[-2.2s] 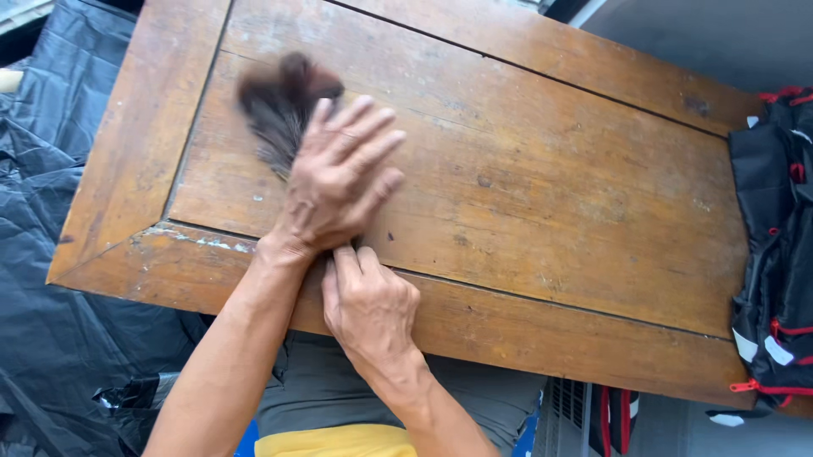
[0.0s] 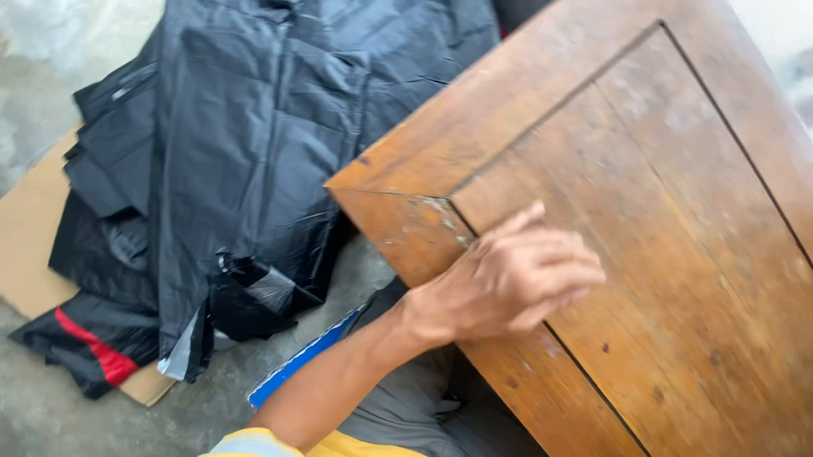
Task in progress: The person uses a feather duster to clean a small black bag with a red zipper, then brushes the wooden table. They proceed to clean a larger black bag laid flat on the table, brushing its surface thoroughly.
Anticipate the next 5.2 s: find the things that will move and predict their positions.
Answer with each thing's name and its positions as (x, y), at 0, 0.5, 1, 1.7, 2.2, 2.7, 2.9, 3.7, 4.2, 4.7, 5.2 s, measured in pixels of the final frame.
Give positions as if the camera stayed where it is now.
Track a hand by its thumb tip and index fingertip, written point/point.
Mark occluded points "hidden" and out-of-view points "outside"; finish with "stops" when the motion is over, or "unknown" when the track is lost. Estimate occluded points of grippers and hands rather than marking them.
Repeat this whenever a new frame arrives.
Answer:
black rain pants with silver stripe: (254, 152) (254, 152) (239, 173) (251, 200) (432, 197) (642, 332) (708, 369) (756, 339) (739, 311) (721, 277) (699, 261)
left hand: (575, 286)/(591, 275) (288, 283)/(285, 264) (319, 266)/(338, 265) (212, 327)/(226, 307) (180, 275)/(197, 228) (578, 386)/(560, 330) (624, 404)/(621, 377) (771, 361)/outside outside (733, 270)/(792, 214) (792, 352)/outside
right hand: (669, 400)/(675, 373) (285, 249)/(303, 220) (300, 230)/(313, 228) (324, 211)/(344, 208) (503, 301)/(514, 309) outside outside (798, 453)/outside (788, 348)/outside outside (772, 380)/outside

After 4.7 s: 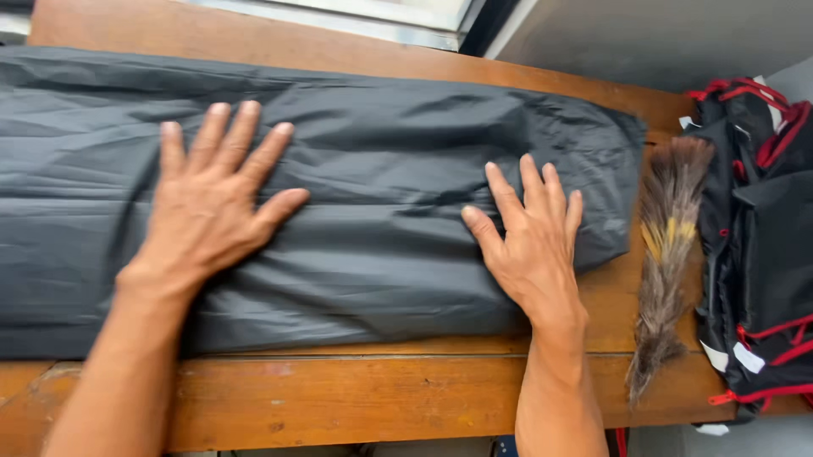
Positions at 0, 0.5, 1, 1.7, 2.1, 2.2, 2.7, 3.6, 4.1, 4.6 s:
black rain pants with silver stripe: (305, 209) (259, 224) (286, 221) (268, 224) (280, 219) (284, 220) (282, 221) (275, 241) (296, 247) (460, 190)
left hand: (299, 200)/(284, 131) (390, 213)/(381, 143) (442, 221)/(435, 161) (436, 215)/(428, 156) (441, 213)/(435, 153) (442, 212)/(436, 153) (442, 215)/(436, 158) (433, 211)/(440, 168) (435, 216)/(446, 170) (430, 213)/(438, 171)
right hand: (463, 215)/(482, 168) (424, 233)/(441, 178) (447, 244)/(465, 188) (447, 234)/(461, 179) (450, 238)/(469, 181) (451, 238)/(470, 181) (453, 238)/(469, 183) (424, 241)/(439, 184) (430, 240)/(448, 186) (474, 244)/(486, 197)

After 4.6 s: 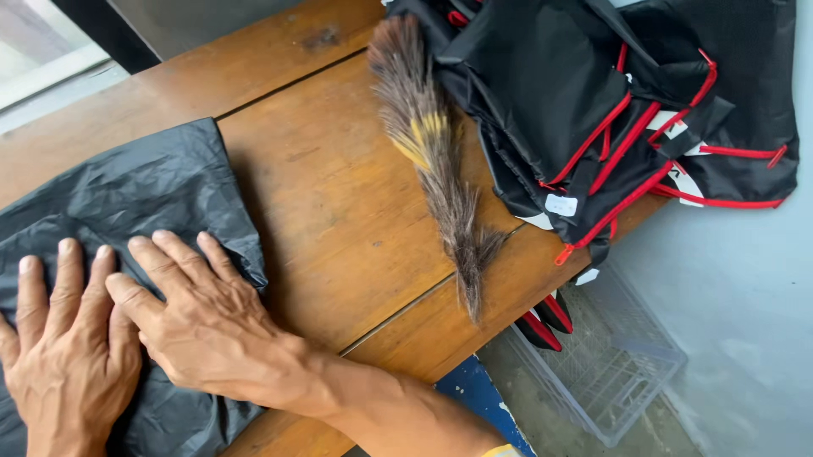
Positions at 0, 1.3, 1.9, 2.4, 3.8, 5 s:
brown feather duster: (429, 155) (154, 256) (198, 222) (90, 302) (274, 187) (168, 290)
black rain pants with silver stripe: (114, 267) outside outside outside outside outside
left hand: (127, 298)/(107, 250) (107, 305)/(79, 264) (170, 262)/(121, 216) (14, 353)/outside (74, 277)/(30, 240) (64, 308)/(35, 269)
right hand: (143, 322)/(117, 268) (153, 341)/(118, 293) (183, 330)/(159, 277) (87, 413)/(40, 369) (259, 278)/(239, 236) (177, 360)/(124, 330)

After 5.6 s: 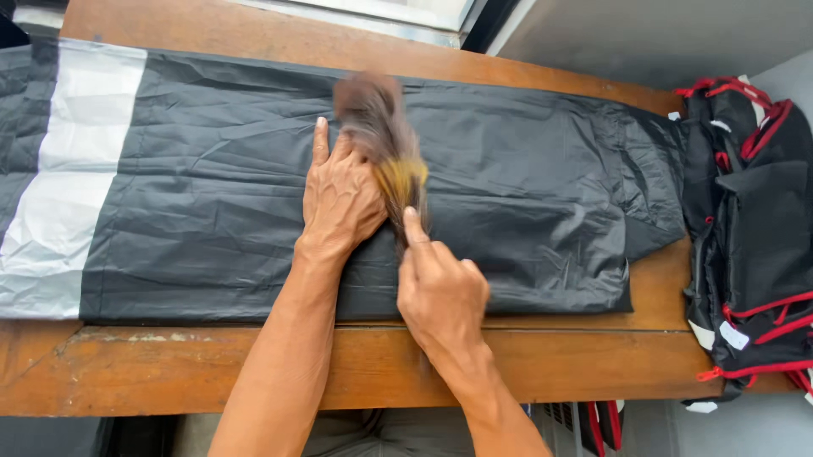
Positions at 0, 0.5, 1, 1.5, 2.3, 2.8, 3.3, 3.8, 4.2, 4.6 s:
brown feather duster: (403, 193) (510, 171) (385, 187) (385, 170) (374, 164) (350, 154) (287, 180) (154, 174) (96, 164) (14, 156)
black rain pants with silver stripe: (318, 197) (315, 195) (286, 192) (298, 187) (325, 197) (379, 197) (377, 200) (318, 196) (311, 195) (321, 195)
left hand: (393, 164)/(394, 130) (390, 145)/(387, 112) (377, 129)/(355, 82) (369, 119)/(351, 78) (382, 161)/(371, 118) (359, 164)/(338, 124) (277, 254)/(276, 208) (142, 245)/(140, 204) (96, 258)/(91, 217) (51, 232)/(42, 193)
right hand: (429, 247)/(422, 206) (502, 244)/(505, 202) (396, 248)/(388, 199) (384, 234)/(377, 188) (397, 196)/(402, 158) (378, 148)/(392, 115) (357, 153)/(374, 123) (233, 128)/(258, 87) (249, 93)/(261, 73) (266, 94)/(276, 86)

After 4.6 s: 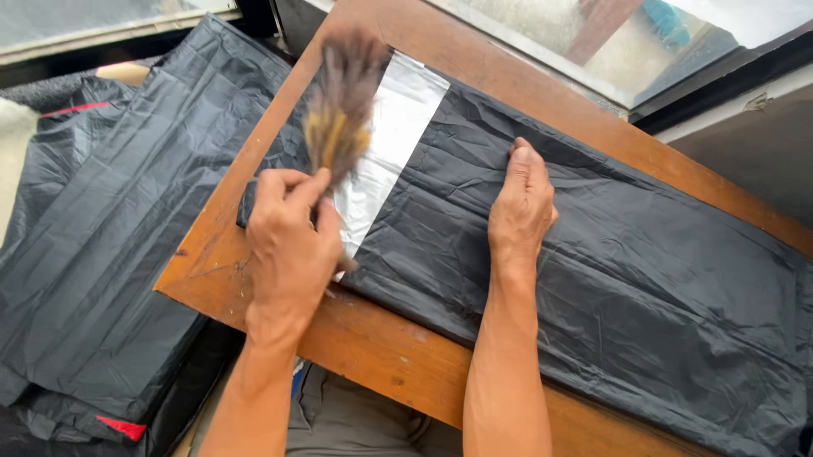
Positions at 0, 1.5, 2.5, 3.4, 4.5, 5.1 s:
brown feather duster: (333, 146) (424, 192) (423, 186) (326, 144) (448, 190) (367, 177)
left hand: (329, 211)/(337, 180) (252, 242)/(256, 180) (378, 263)/(362, 219) (337, 231)/(346, 198) (419, 262)/(435, 240) (341, 235)/(346, 215)
right hand: (527, 153)/(519, 141) (412, 182)/(447, 143) (431, 165)/(452, 140) (568, 217)/(584, 195) (617, 216)/(606, 195) (577, 219)/(588, 198)

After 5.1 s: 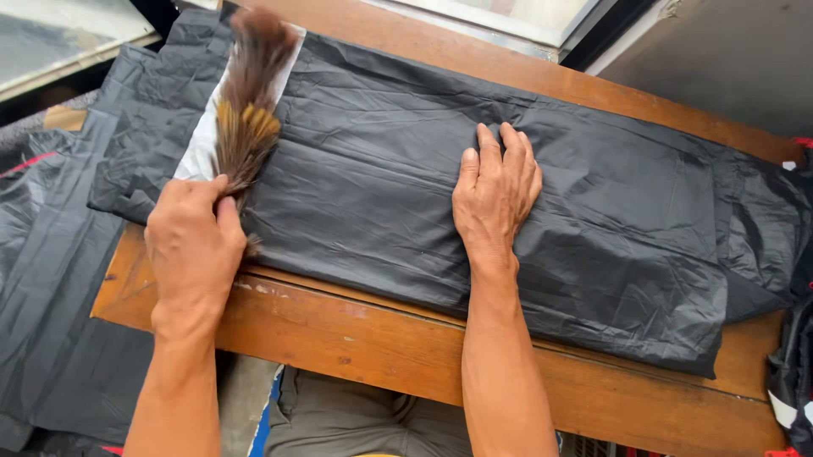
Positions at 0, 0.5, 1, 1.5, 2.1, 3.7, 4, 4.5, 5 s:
brown feather duster: (245, 140) (360, 150) (478, 182) (503, 174) (561, 127) (599, 304) (527, 169) (522, 393) outside
black rain pants with silver stripe: (438, 197) (436, 189) (432, 190) (427, 190) (425, 189) (391, 282) (401, 242) (435, 253) (426, 238)
left hand: (231, 202)/(231, 180) (329, 214)/(340, 198) (456, 253)/(466, 235) (426, 123)/(439, 79) (435, 115)/(446, 61) outside (391, 252)/(418, 216) (473, 108)/(487, 85) (335, 285)/(280, 274)
right hand: (473, 150)/(483, 127) (496, 139)/(512, 117) (466, 142)/(519, 115) (504, 179)/(517, 147) (530, 141)/(548, 120) (571, 311)/(567, 254) (514, 186)/(509, 157) (513, 378)/(486, 349) outside/(458, 425)

